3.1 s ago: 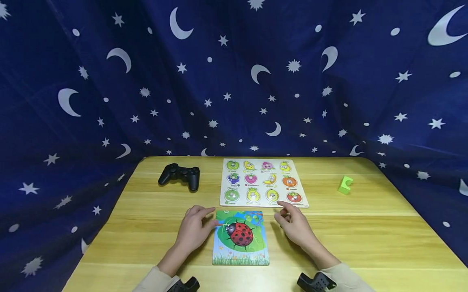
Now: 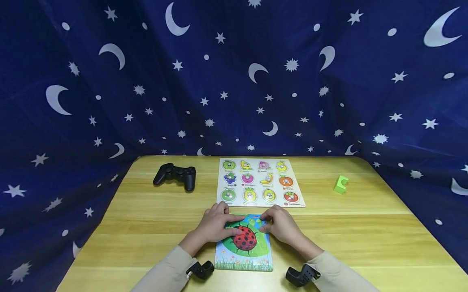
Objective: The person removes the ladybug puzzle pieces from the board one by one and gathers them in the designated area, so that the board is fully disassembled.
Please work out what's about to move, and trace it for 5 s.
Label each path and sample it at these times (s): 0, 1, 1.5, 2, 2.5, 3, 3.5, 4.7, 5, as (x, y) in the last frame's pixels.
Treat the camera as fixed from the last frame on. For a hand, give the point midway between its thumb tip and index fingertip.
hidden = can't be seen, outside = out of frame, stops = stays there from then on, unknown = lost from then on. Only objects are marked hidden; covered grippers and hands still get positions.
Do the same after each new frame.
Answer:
blue and green corner puzzle piece: (255, 222) (255, 222) (256, 222) (256, 222) (255, 222) (255, 222) (309, 223) (332, 224) (334, 224)
right hand: (266, 228) (265, 227) (266, 228) (265, 227) (265, 227) (265, 226) (320, 226) (344, 227) (345, 227)

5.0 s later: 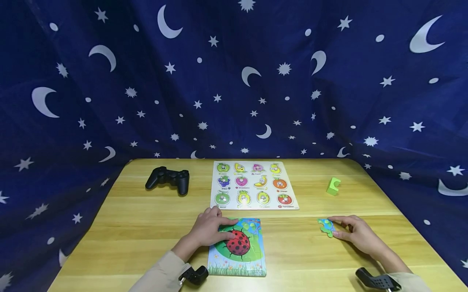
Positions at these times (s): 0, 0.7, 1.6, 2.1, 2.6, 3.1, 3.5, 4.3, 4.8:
right hand: (338, 229) (333, 230) (270, 227) (247, 232) stops

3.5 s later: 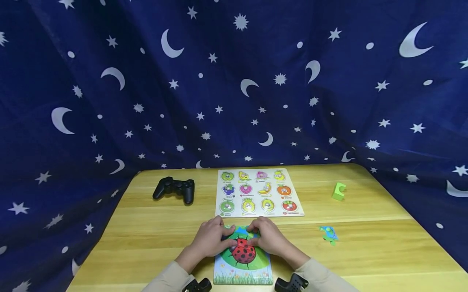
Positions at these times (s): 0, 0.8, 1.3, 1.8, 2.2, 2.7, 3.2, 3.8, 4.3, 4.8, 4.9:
blue, green and red puzzle piece: (243, 234) (243, 234) (243, 234) (242, 233) (242, 233) (242, 234) (273, 231) (301, 235) stops
right hand: (252, 241) (252, 243) (253, 241) (252, 241) (254, 240) (251, 240) (284, 236) (314, 239) stops

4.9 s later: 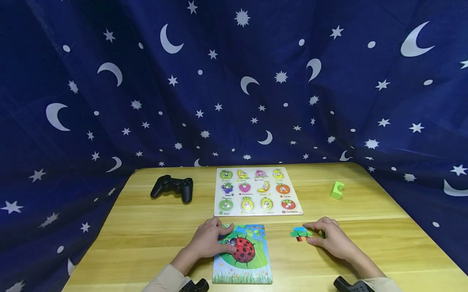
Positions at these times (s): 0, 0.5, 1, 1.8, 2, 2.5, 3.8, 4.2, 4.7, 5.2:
green corner puzzle piece with ladybug head: (229, 233) (229, 233) (229, 233) (229, 233) (229, 233) (229, 233) (229, 233) (213, 234) stops
ladybug puzzle board: (242, 253) (242, 253) (242, 253) (242, 253) (242, 253) (238, 253) (232, 253) stops
left hand: (240, 240) (240, 240) (240, 240) (240, 240) (240, 240) (234, 239) (225, 239) stops
right hand: (312, 236) (314, 236) (332, 213) unknown

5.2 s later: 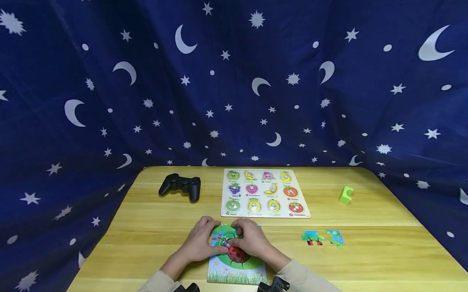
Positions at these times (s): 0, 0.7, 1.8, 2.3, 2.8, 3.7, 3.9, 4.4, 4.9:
green corner puzzle piece with ladybug head: (224, 233) (225, 233) (328, 230) (298, 236) (289, 237) stops
right hand: (235, 239) (234, 239) (335, 237) (310, 241) (299, 241) stops

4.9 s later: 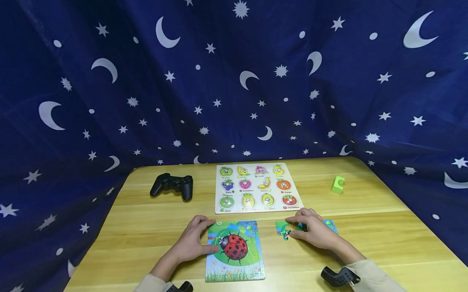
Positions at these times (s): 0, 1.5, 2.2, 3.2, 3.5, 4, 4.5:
right hand: (293, 230) (258, 244) (257, 243) (256, 249) (256, 254) stops

